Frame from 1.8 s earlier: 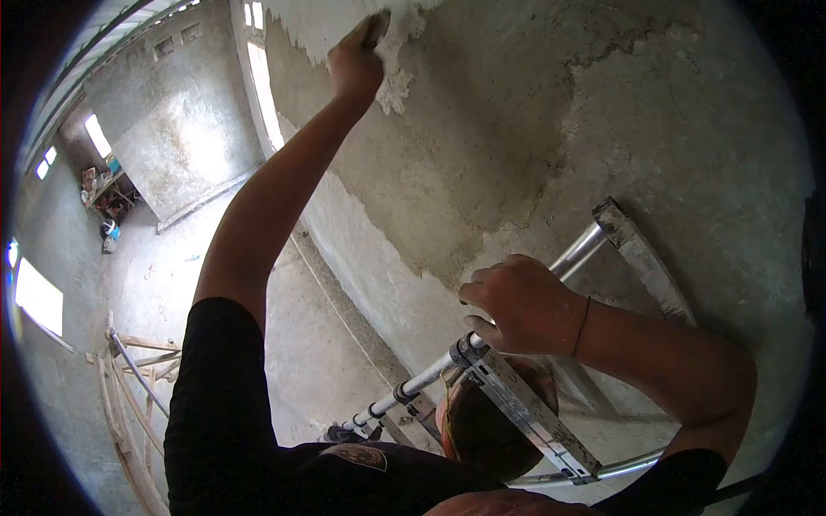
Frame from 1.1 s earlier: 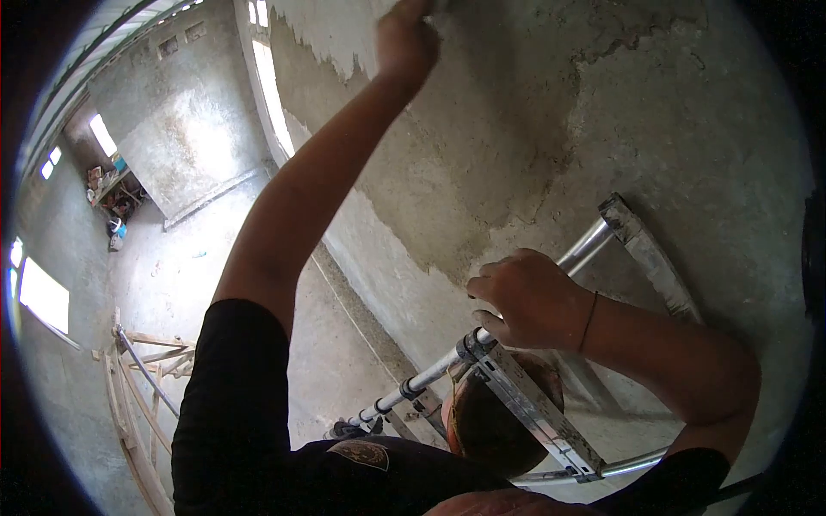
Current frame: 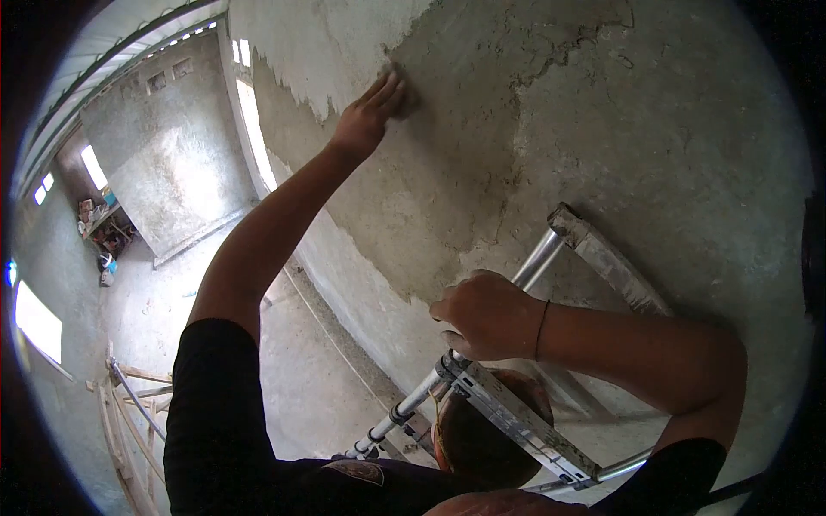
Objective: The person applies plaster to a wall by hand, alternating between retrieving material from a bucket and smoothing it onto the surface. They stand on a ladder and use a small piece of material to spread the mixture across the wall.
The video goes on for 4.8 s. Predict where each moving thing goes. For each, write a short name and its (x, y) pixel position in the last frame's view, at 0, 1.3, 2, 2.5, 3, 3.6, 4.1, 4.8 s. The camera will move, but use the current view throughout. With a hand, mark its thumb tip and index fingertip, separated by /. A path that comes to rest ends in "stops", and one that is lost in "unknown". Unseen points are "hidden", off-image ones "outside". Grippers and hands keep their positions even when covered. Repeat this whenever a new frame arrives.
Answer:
small plaster-coated spreading sheet: (398, 93) (397, 277) (394, 284) (400, 289) (394, 306) (395, 327) (422, 345) (446, 362)
left hand: (374, 113)/(400, 85) (420, 293)/(407, 265) (393, 293)/(403, 279) (396, 304)/(405, 283) (387, 317)/(398, 295) (396, 335)/(399, 311) (427, 365)/(427, 330) (432, 387)/(443, 345)
right hand: (456, 335)/(455, 320) (427, 291)/(426, 292) (439, 283)/(430, 274) (420, 298)/(434, 255) (421, 310)/(434, 282) (422, 308)/(417, 258) (430, 320)/(419, 260) (426, 346)/(430, 267)

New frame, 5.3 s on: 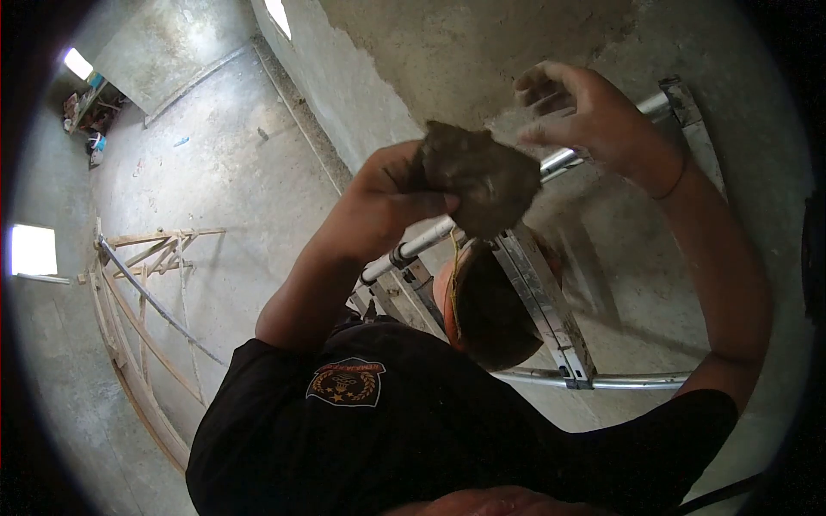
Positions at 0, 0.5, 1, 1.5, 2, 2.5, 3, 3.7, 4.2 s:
small plaster-coated spreading sheet: (480, 178) (464, 73) (522, 69) (571, 47) outside hidden hidden hidden hidden
left hand: (456, 209)/(479, 176) (482, 116)/(480, 73) (517, 181)/(494, 93) (533, 199)/(525, 184) stops
right hand: (515, 138)/(531, 88) (502, 114)/(492, 108) (584, 74)/(530, 63) (601, 27)/(551, 21) outside unknown

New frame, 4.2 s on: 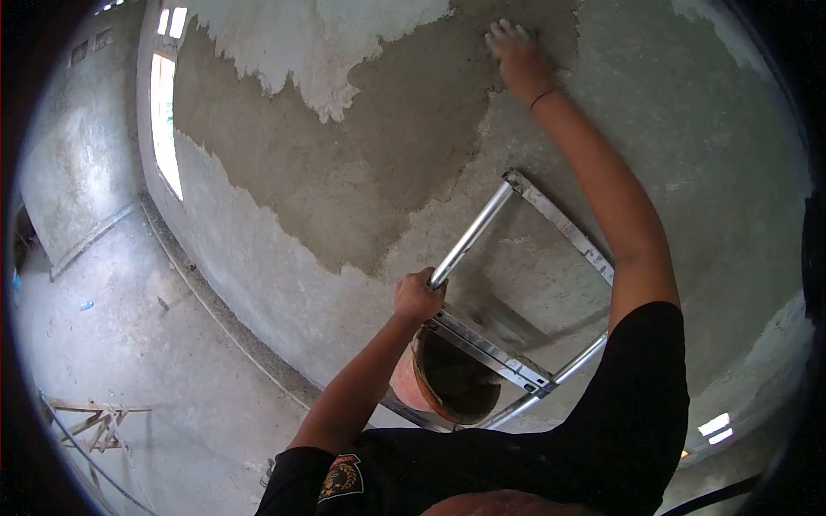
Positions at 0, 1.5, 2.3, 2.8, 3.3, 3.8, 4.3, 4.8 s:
small plaster-coated spreading sheet: (510, 39) (496, 16) (408, 92) (387, 119) (484, 339) (451, 383) hidden hidden
right hand: (505, 49)/(488, 34) (494, 22)/(490, 13) (402, 98)/(394, 91) (394, 122)/(371, 112) (496, 331)/(481, 320) (454, 388)/(454, 377) (428, 352)/(429, 344) (422, 355)/(423, 351)

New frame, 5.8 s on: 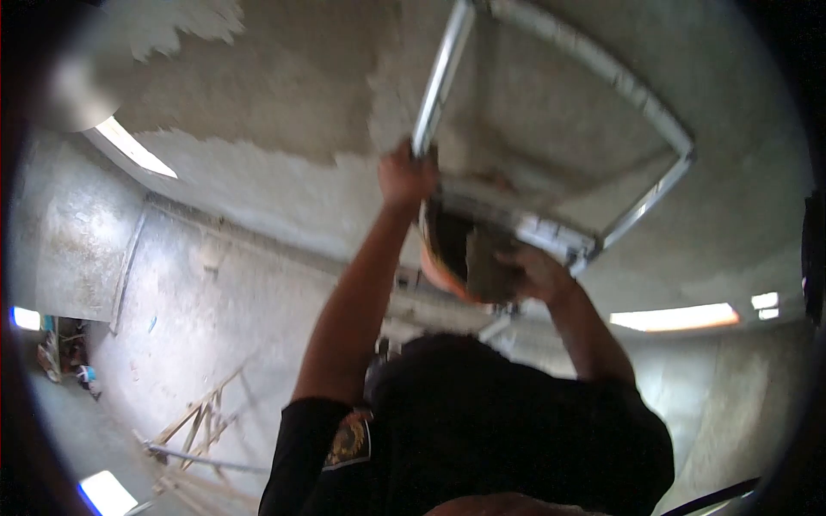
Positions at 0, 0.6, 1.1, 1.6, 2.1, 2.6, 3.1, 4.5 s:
small plaster-coated spreading sheet: (492, 264) hidden outside outside outside outside hidden outside

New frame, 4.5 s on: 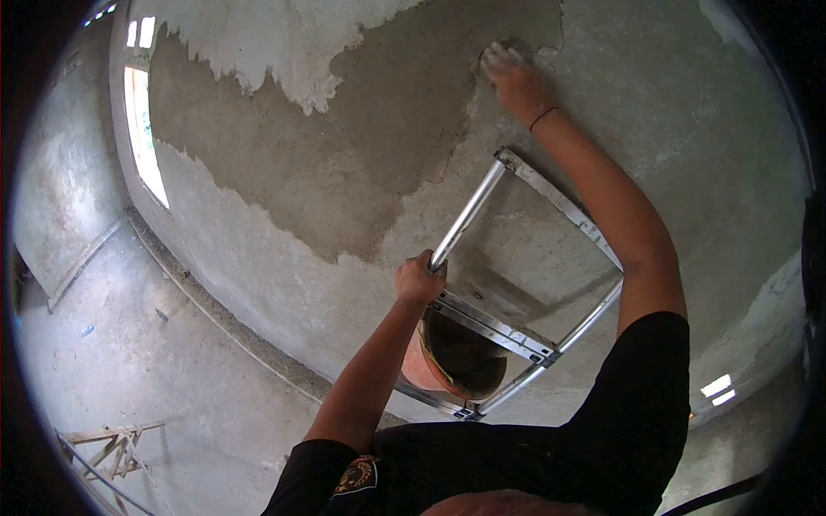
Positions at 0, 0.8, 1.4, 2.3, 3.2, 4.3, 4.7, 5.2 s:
small plaster-coated spreading sheet: (502, 58) (529, 42) (468, 87) (464, 45) (554, 313) (532, 313) stops
right hand: (498, 76)/(484, 61) (527, 52)/(514, 36) (463, 102)/(445, 88) (462, 60)/(447, 47) (556, 318)/(558, 303) (535, 318)/(537, 307) stops

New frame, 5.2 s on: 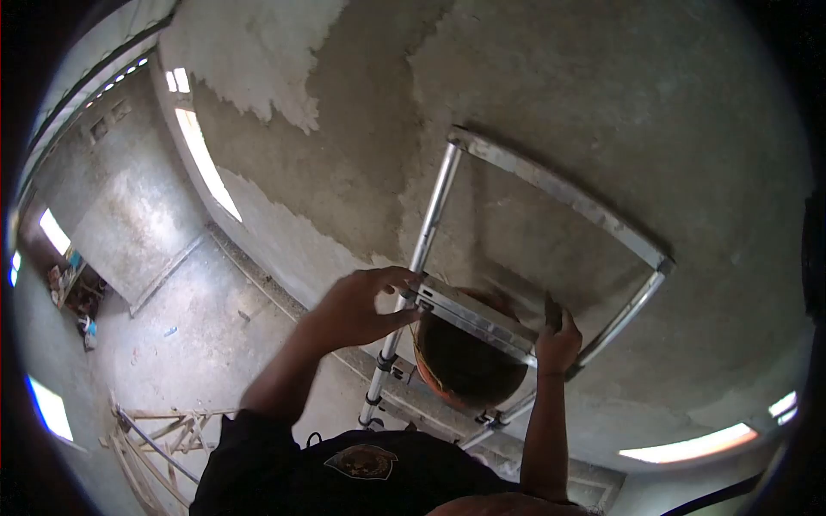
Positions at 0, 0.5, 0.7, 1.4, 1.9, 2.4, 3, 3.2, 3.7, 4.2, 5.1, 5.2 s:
small plaster-coated spreading sheet: (552, 312) (551, 313) (551, 313) (550, 313) (550, 314) (504, 359) hidden hidden hidden (476, 379) outside hidden
left hand: (419, 321)/(415, 278) (370, 452)/(402, 442) (374, 444)/(393, 437) (428, 217)/(405, 201) (442, 213)/(427, 204) (436, 212)/(429, 211) (443, 211)/(434, 213) (446, 209)/(436, 209) (445, 208)/(434, 211) (448, 217)/(432, 211) (448, 222)/(437, 216) (448, 221)/(437, 215)
right hand: (555, 321)/(562, 307) (549, 322)/(560, 308) (549, 321)/(560, 308) (549, 322)/(560, 309) (548, 322)/(559, 307) (513, 358)/(509, 349) (446, 333)/(447, 321) (439, 330)/(440, 319) (455, 332)/(455, 326) (485, 374)/(476, 365) outside outside

